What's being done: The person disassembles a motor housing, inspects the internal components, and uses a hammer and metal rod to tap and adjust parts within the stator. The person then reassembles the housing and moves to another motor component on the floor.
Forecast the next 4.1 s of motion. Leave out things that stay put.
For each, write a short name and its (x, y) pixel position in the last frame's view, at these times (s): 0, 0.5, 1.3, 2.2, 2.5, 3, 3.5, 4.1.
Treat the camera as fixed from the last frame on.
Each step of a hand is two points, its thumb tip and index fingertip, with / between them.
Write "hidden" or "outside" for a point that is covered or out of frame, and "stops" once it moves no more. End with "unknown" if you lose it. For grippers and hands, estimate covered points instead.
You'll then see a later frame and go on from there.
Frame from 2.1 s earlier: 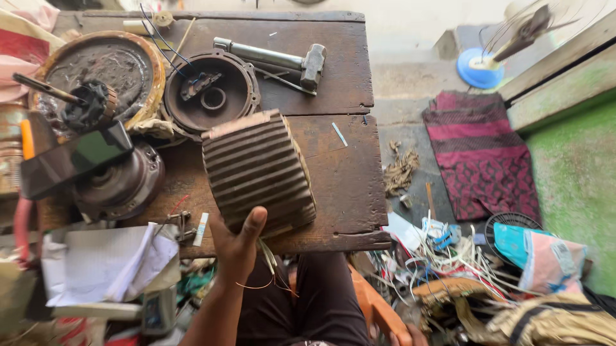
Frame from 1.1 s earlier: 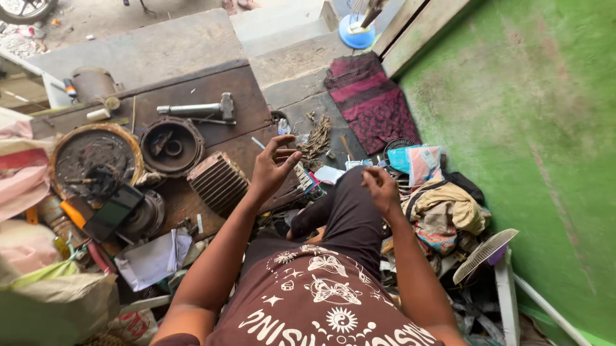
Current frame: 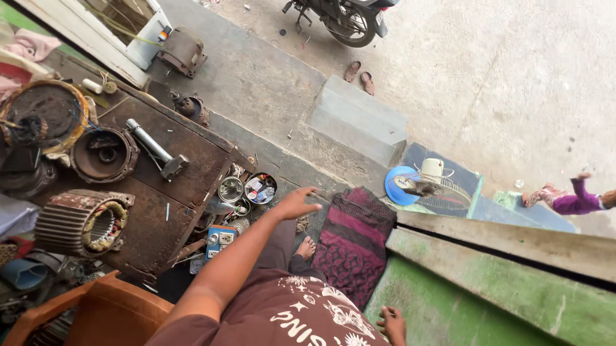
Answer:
rotor assembly with round end housing: (191, 108) (191, 108) (191, 108) (184, 113) (189, 116) (214, 95) (227, 66) (181, 135)
left hand: (320, 208)/(316, 187) (260, 147)/(251, 144) (192, 80)/(181, 92) (181, 94)/(160, 109) (184, 101)/(166, 110) (198, 83)/(191, 101) (208, 51)/(207, 74) (167, 112)/(156, 145)
right hand: (381, 296)/(382, 297) (363, 185)/(368, 185) (216, 30)/(217, 29) (189, 104)/(179, 104) (190, 109)/(183, 112) (216, 86)/(216, 84) (232, 38)/(224, 48) (185, 107)/(180, 112)

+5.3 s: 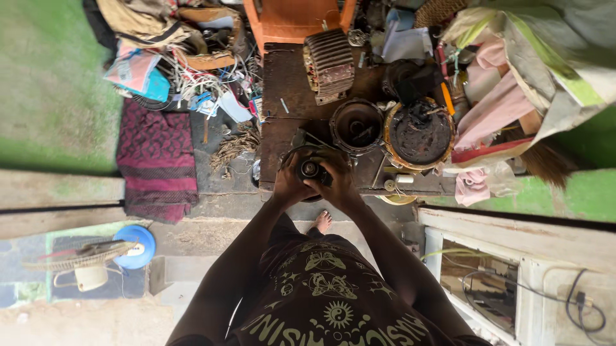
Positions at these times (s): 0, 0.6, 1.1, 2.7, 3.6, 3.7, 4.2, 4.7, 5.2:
rotor assembly with round end housing: (308, 173) (311, 172) (314, 171) hidden (363, 152) (360, 155) (348, 158) (348, 155) (350, 153)
yellow oil bottle with red nozzle: hidden hidden hidden (266, 187) (271, 212) (268, 213) (331, 245) (330, 207) (332, 202)
left hand: (323, 185)/(310, 151) (318, 193)/(298, 154) (304, 195)/(301, 157) unknown
right hand: (304, 182)/(313, 159) (308, 178)/(316, 152) (313, 174)/(323, 157) (261, 189)/(264, 183) (275, 207)/(275, 202) (272, 211)/(274, 205) (325, 235)/(334, 246) (323, 198)/(333, 206) (321, 192)/(336, 201)

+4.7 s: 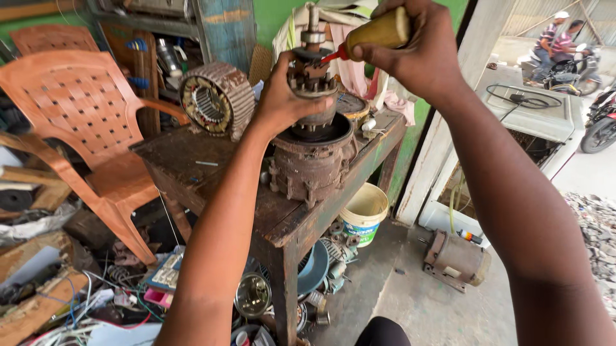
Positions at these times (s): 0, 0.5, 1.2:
rotor assembly with round end housing: (311, 135) (311, 133) (314, 120)
yellow oil bottle with red nozzle: (377, 35) (371, 29) (377, 64)
left hand: (331, 104)/(311, 53) (328, 103)/(309, 55) (332, 110)/(298, 68)
right hand: (358, 51)/(378, 22) (349, 50)/(373, 20) (357, 64)/(385, 49)

